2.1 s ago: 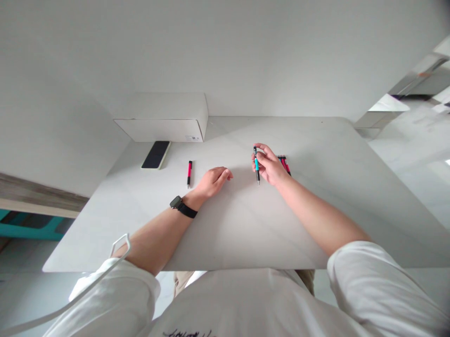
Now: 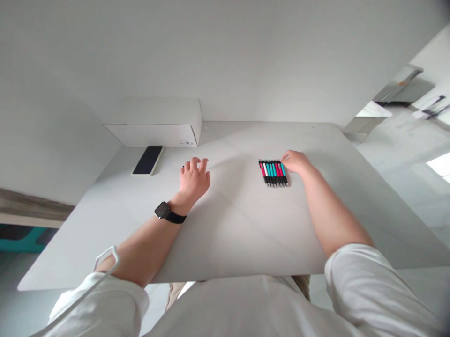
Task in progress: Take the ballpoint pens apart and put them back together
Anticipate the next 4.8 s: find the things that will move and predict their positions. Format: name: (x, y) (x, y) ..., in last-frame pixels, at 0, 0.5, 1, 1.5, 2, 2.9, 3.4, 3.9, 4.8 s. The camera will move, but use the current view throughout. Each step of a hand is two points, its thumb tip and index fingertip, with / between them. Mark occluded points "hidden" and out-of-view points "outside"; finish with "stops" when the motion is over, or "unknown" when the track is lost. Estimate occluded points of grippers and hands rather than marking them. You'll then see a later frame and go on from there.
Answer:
pink ballpoint pen barrel: hidden hidden (231, 180) (236, 171) stops
black pen grip section: hidden hidden (221, 185) (222, 175) stops
left hand: (209, 174)/(209, 163) (209, 178)/(220, 170) (228, 183)/(232, 172) (224, 177)/(223, 174) stops
right hand: (281, 161)/(283, 161) (263, 162)/(263, 161) (238, 179)/(239, 182) (243, 169)/(244, 176) (242, 171)/(242, 177) (240, 174)/(241, 178) (240, 174)/(243, 179) (240, 174)/(242, 178) (240, 176)/(242, 171)

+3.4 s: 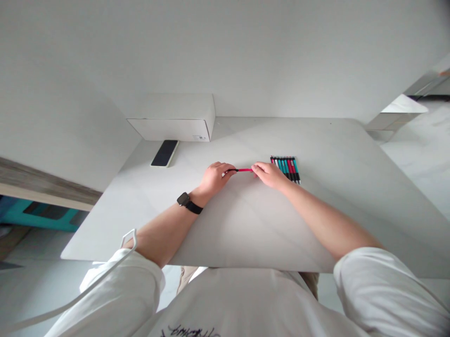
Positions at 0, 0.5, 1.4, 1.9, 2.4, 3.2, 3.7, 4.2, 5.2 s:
pink ballpoint pen barrel: (246, 170) (247, 170) (249, 169) (251, 167) (261, 167) (263, 164) (260, 177) (256, 180) (256, 180)
white ink refill: hidden hidden hidden (242, 172) (238, 161) (240, 161) (240, 162) (244, 165) (246, 167)
right hand: (252, 169)/(254, 175) (252, 170)/(253, 174) (252, 171)/(253, 167) (253, 166)/(254, 164) (262, 166)/(262, 162) (267, 163)/(266, 162) (261, 174)/(262, 168) (256, 168)/(254, 165) (257, 165)/(256, 166)

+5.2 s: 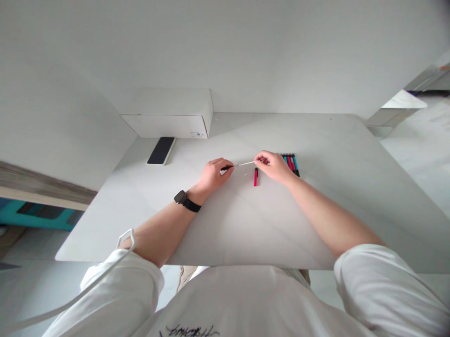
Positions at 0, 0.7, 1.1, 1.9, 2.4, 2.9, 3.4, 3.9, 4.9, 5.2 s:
black pen grip section: (226, 168) (222, 166) (222, 166) (222, 166) (221, 164) (225, 164) (227, 168) (233, 159) stops
white ink refill: (245, 164) (259, 163) (241, 172) (239, 175) stops
small metal spring: hidden (231, 161) (230, 161) (231, 162) (234, 168) (238, 173) stops
left hand: (232, 169)/(234, 168) (227, 165)/(229, 166) (227, 164)/(228, 165) (228, 166)/(230, 166) (227, 163)/(229, 163) (230, 165)/(232, 163) (233, 171)/(232, 158) (227, 163)/(228, 161) (225, 160)/(226, 161) (225, 159)/(226, 162)
right hand: (256, 162)/(255, 164) (257, 148)/(258, 154) (239, 160)/(243, 166) (233, 162)/(233, 162) (239, 167)/(237, 169) (238, 164)/(235, 166) (235, 166)/(234, 168) (238, 157)/(239, 163) (234, 158)/(236, 159) (234, 159)/(235, 157)

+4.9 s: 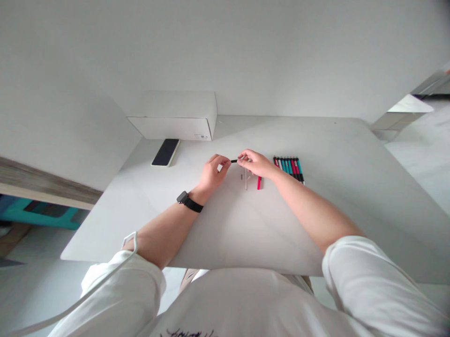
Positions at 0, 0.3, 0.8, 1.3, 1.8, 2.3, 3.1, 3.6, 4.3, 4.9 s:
black pen grip section: (234, 161) (234, 161) (236, 159) (239, 167) (235, 180) (234, 179) (234, 179) (234, 179) (234, 179) (246, 165)
silver pen tip cone: hidden hidden (227, 162) hidden hidden hidden (224, 174) (225, 169) (225, 161) (229, 163)
left hand: (229, 163)/(230, 164) (229, 162)/(229, 165) (226, 159)/(228, 165) (219, 174)/(222, 175) (221, 177)/(226, 175) (222, 178)/(226, 175) (219, 157)/(219, 161) (226, 174)/(228, 170) (225, 164)/(228, 162) (228, 160)/(228, 167)
right hand: (238, 161)/(239, 162) (238, 162)/(238, 160) (239, 162)/(238, 159) (241, 167)/(239, 166) (239, 177)/(233, 177) (238, 171)/(230, 170) (266, 161)/(262, 160) (265, 167)/(262, 166) (244, 176)/(240, 175) (248, 168)/(245, 166)

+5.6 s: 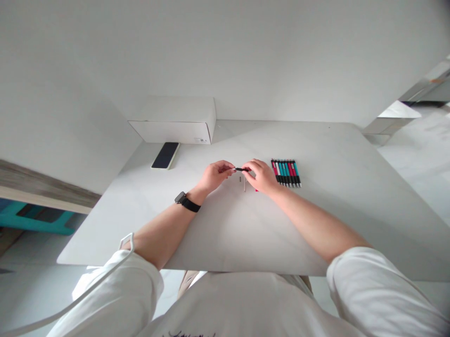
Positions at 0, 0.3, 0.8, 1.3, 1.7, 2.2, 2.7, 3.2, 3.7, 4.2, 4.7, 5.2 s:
small metal spring: (240, 179) (240, 179) (240, 179) (240, 179) (240, 179) (240, 179) (240, 179) (240, 179) (241, 176) (241, 173) (242, 168) hidden

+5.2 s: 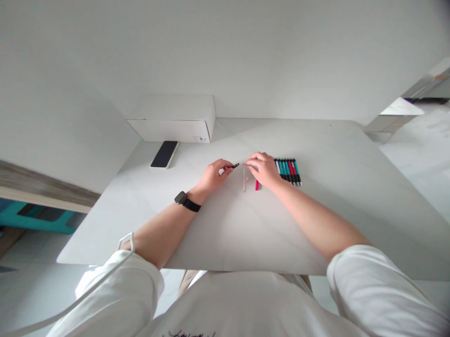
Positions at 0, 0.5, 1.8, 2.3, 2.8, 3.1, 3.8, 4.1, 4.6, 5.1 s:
pink ballpoint pen barrel: (257, 184) (257, 184) (257, 184) (257, 184) (259, 180) (261, 169) (229, 161) (229, 161) (234, 172) (237, 169)
black pen grip section: (234, 166) (226, 161) (233, 166) (237, 174) (238, 188) stops
white ink refill: (244, 180) (239, 169) (244, 163) (248, 173) (248, 187) stops
small white plastic clicker piece: hidden (247, 178) (247, 178) (247, 178) (247, 178) (247, 178) (247, 178) (245, 170) (242, 167) hidden
left hand: (232, 169)/(234, 168) (225, 164)/(227, 163) (230, 169)/(231, 167) (233, 176)/(235, 175) (236, 190)/(236, 188) (239, 187)/(238, 182) (229, 163)/(228, 161) (230, 165)/(229, 163) (237, 173)/(238, 171) (237, 173)/(237, 169)
right hand: (248, 167)/(243, 166) (248, 167)/(246, 168) (249, 162)/(245, 160) (262, 161)/(255, 161) (264, 176)/(258, 179) (265, 167)/(261, 169) (250, 177)/(246, 176) (248, 171)/(246, 172) (243, 167)/(242, 169) (241, 172)/(239, 165)

